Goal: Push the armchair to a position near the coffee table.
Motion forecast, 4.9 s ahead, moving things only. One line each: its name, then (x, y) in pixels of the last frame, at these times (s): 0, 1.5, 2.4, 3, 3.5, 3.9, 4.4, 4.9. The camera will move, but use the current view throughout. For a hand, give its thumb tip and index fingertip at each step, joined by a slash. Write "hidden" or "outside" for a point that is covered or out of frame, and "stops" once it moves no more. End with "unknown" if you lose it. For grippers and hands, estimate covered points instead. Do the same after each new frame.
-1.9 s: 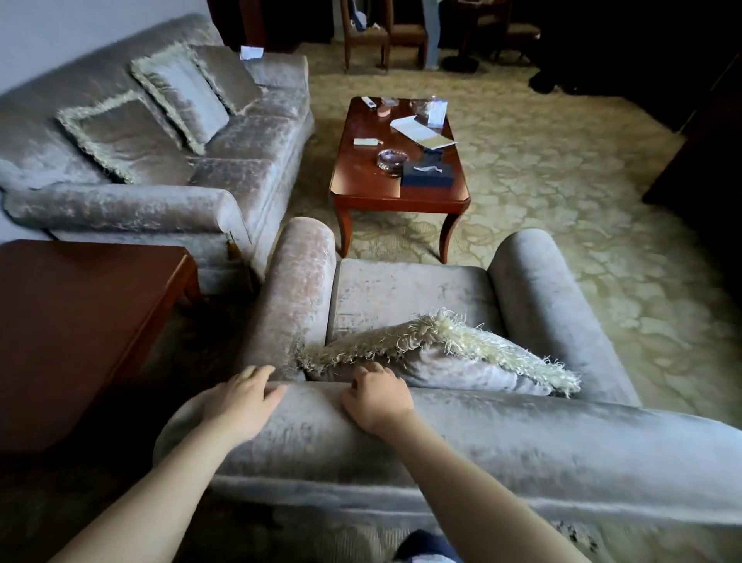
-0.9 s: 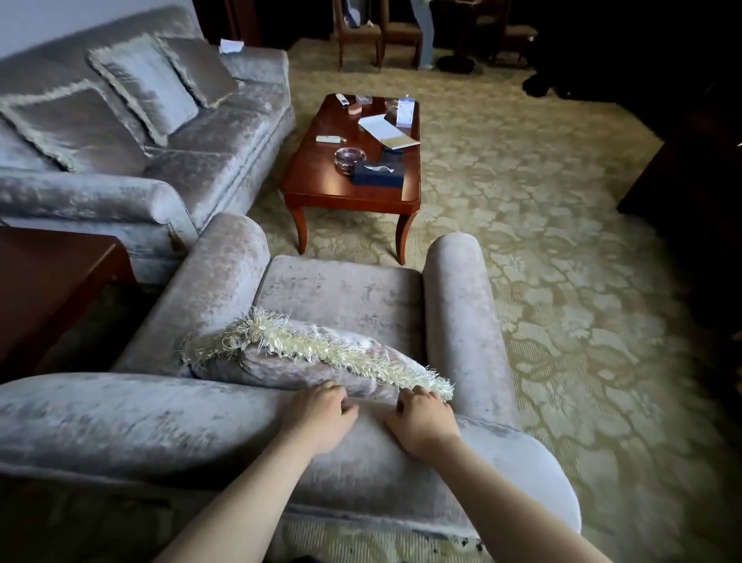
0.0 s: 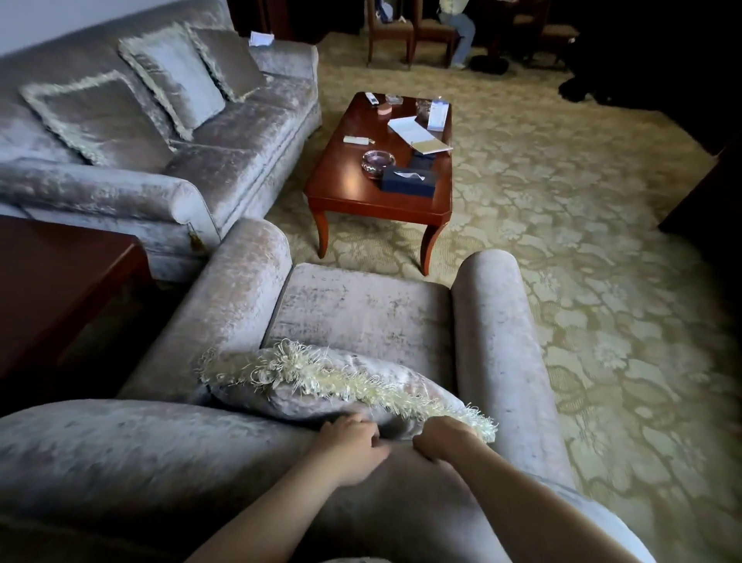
grey velvet armchair: (330, 400) (335, 430) (270, 370) (239, 377) (181, 360) (181, 371) (197, 344) (204, 347)
left hand: (390, 441)/(375, 443) (198, 448)/(179, 416) (149, 434)/(147, 411) (100, 419)/(100, 389) (33, 413)/(42, 390) (44, 426)/(46, 393) (59, 374)/(49, 381) (54, 372)/(42, 383)
right hand: (428, 444)/(431, 439) (255, 442)/(267, 439) (207, 416)/(222, 417) (145, 395)/(160, 400) (56, 382)/(61, 393) (59, 377)/(58, 388) (80, 367)/(81, 375) (79, 368)/(88, 371)

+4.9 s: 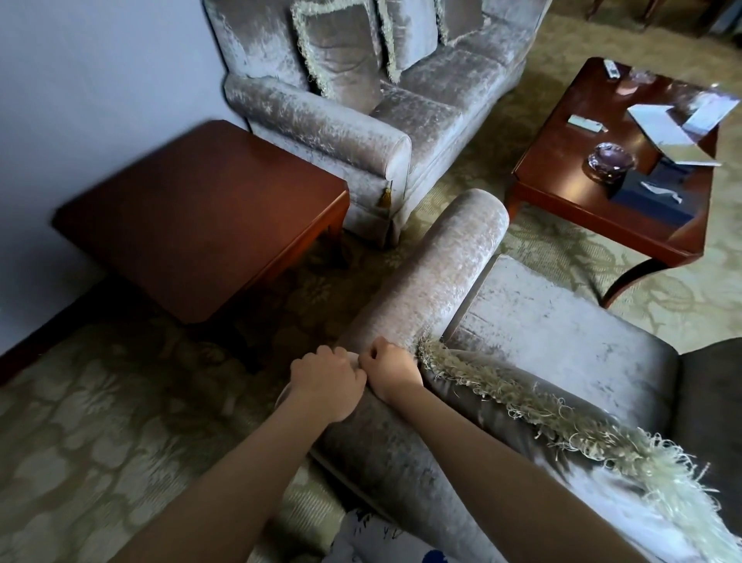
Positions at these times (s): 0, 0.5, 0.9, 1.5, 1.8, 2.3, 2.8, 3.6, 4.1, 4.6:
grey velvet armchair: (510, 395) (533, 395) (552, 417) (585, 477) (636, 494) (674, 537) outside (676, 504) (735, 558) outside
left hand: (359, 360)/(338, 361) (354, 336)/(337, 335) (350, 349)/(342, 333) (349, 339)/(339, 333) (477, 414)/(456, 376) (649, 548)/(602, 507) outside/(605, 507) (638, 506)/(583, 456) outside/(653, 507) outside/(663, 562)
right hand: (364, 353)/(370, 359) (371, 338)/(381, 335) (381, 346)/(390, 347) (379, 397)/(412, 381) (462, 495)/(486, 438) outside/(610, 527) outside/(648, 553) outside/(658, 530) outside outside

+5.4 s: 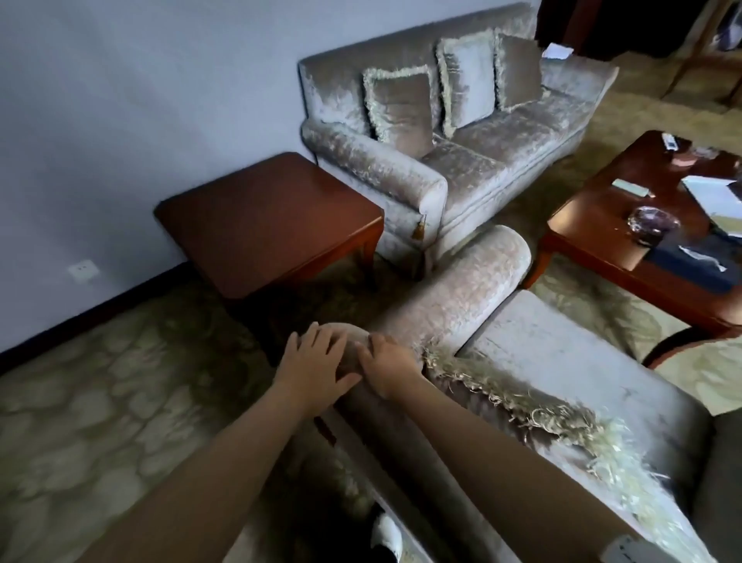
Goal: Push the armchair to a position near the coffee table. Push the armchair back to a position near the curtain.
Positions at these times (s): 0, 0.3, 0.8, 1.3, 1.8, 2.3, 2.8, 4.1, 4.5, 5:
grey velvet armchair: (516, 406) (509, 373) (502, 412) (480, 433) (492, 516) outside outside outside outside outside
left hand: (358, 368)/(346, 326) (357, 357)/(349, 317) (368, 353)/(368, 340) (406, 420)/(418, 391) outside/(533, 533) outside outside outside outside outside
right hand: (357, 342)/(369, 339) (349, 334)/(361, 332) (371, 330)/(378, 349) (493, 446)/(512, 458) outside outside unknown

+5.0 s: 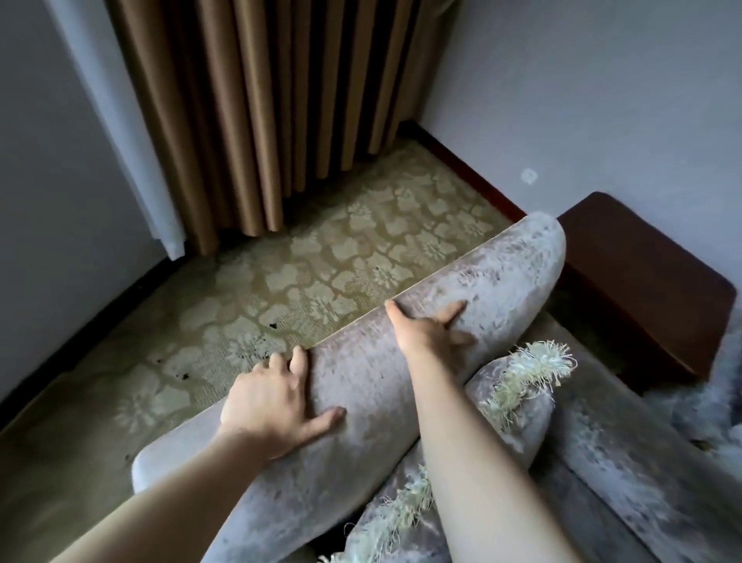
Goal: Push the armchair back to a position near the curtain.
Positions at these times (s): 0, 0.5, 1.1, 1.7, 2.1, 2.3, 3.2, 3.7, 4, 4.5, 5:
grey velvet armchair: (452, 424) (439, 436) (460, 429) (438, 433) (452, 424) (453, 418) (447, 412) (440, 408) (439, 418) (436, 419) (453, 417)
left hand: (344, 407)/(298, 345) (344, 414)/(298, 359) (364, 413)/(316, 357) (357, 421)/(310, 363) (360, 416)/(309, 358) (363, 412)/(311, 363) (371, 397)/(322, 352) (367, 396)/(319, 350) (366, 400)/(317, 358) (366, 403)/(317, 366) (371, 397)/(322, 355)
right hand: (388, 301)/(466, 304) (390, 300)/(467, 302) (399, 304)/(476, 302) (396, 305)/(471, 307) (408, 301)/(470, 306) (412, 300)/(471, 306) (423, 291)/(478, 296) (423, 295)/(474, 299) stops

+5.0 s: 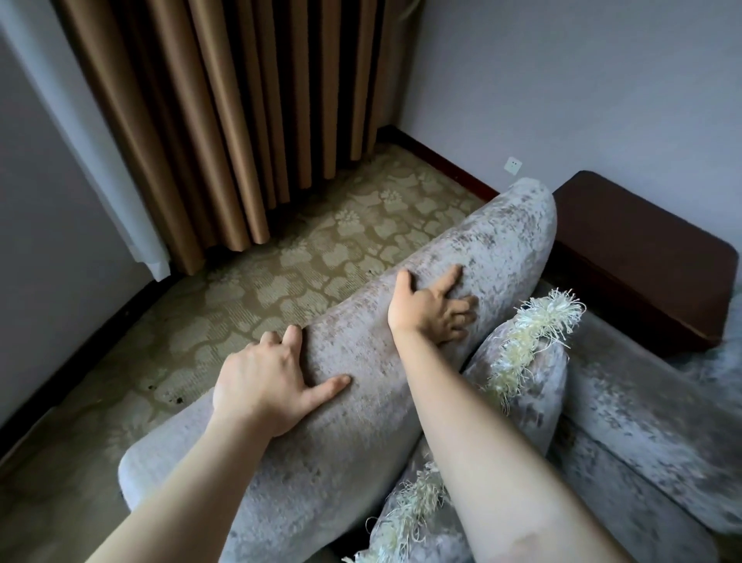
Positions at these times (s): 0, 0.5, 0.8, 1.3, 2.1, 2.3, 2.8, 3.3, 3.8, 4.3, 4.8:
grey velvet armchair: (446, 395) (467, 402) (456, 411) (458, 409) (467, 388) (468, 382) (464, 379) (455, 377) (479, 396) (466, 468) (430, 412)
left hand: (350, 378)/(296, 341) (373, 398)/(311, 355) (372, 403)/(309, 356) (373, 404)/(310, 357) (381, 375)/(319, 344) (382, 367)/(322, 335) (378, 367)/(319, 338) (374, 363)/(321, 336) (344, 363)/(303, 339) (265, 271)/(263, 246) (356, 270)/(366, 252)
right hand: (407, 271)/(459, 268) (421, 283)/(470, 278) (416, 280)/(471, 281) (423, 281)/(473, 279) (425, 265)/(473, 266) (426, 261)/(474, 263) (425, 263)/(473, 264) (429, 265)/(475, 264) (417, 269)/(480, 281) (352, 291)/(447, 294) (367, 276)/(444, 293)

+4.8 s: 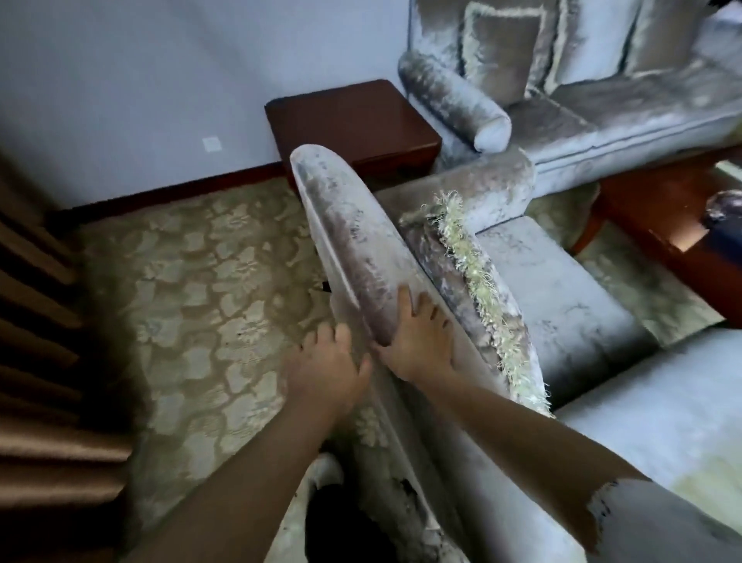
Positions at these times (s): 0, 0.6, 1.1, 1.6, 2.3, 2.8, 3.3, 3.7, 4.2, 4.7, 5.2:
grey velvet armchair: (504, 342) (436, 273) (393, 243) (405, 222) (431, 211) (427, 209) (408, 219) (419, 210) (428, 231) (474, 253) (486, 266)
left hand: (369, 346)/(344, 329) (361, 271)/(382, 232) (339, 199)/(357, 177) (352, 166)/(343, 162) (363, 173)/(356, 174) (372, 158)/(368, 160) (385, 189)/(386, 197) (386, 192)/(385, 198) (390, 193)/(391, 194) (419, 277)/(421, 276) (436, 272)/(427, 276)
right hand: (363, 339)/(404, 284) (365, 337)/(408, 283) (326, 241)/(382, 241) (308, 194)/(360, 184) (368, 174)/(371, 194) (371, 164)/(377, 181) (399, 204)/(402, 223) (399, 208)/(398, 220) (392, 212)/(403, 228) (475, 354)/(492, 379) (471, 356)/(495, 374)

